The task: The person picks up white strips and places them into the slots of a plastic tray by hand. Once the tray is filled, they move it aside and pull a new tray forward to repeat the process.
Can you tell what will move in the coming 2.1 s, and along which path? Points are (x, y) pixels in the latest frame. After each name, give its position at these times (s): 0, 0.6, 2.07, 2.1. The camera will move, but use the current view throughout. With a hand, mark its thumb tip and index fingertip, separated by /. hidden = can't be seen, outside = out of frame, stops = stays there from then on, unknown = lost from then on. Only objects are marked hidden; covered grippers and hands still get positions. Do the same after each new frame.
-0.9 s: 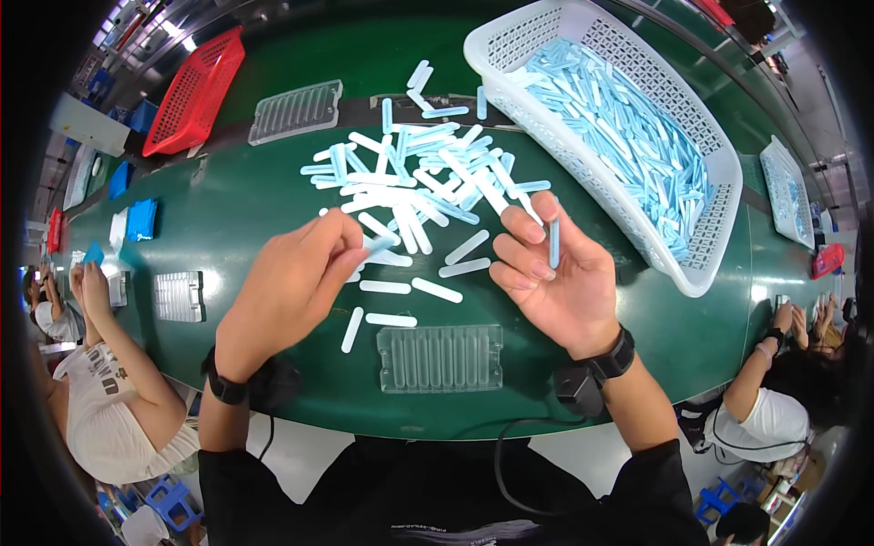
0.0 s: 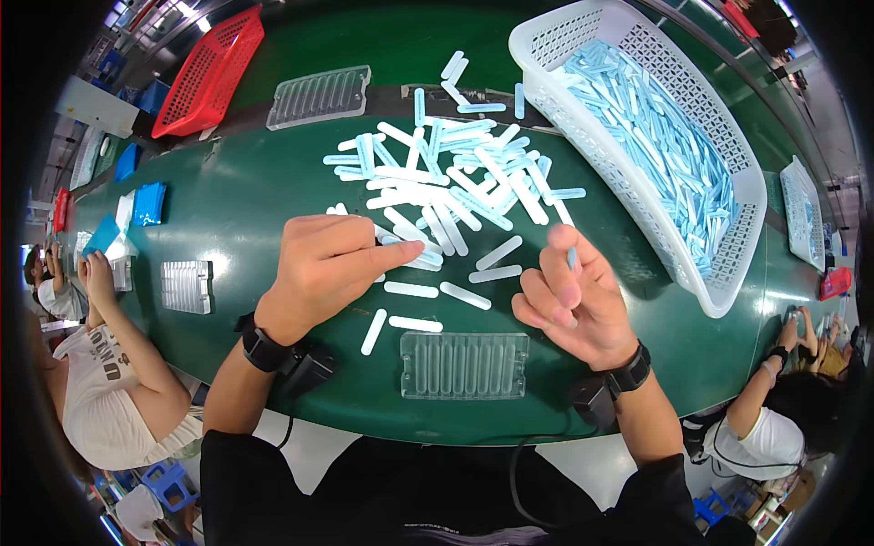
clear slotted plastic tray: (463, 364) (463, 364) (460, 306) (462, 306)
white and blue strip: (572, 257) (485, 337) (470, 304) (471, 303)
white and blue strip: (414, 254) (425, 253) (457, 306) (458, 305)
left hand: (386, 254)/(414, 246) (411, 272)/(427, 254) (427, 379)/(416, 327) (414, 371)/(400, 314)
right hand: (576, 257)/(553, 248) (495, 323)/(492, 315) (501, 347)/(491, 329) (502, 348)/(490, 331)

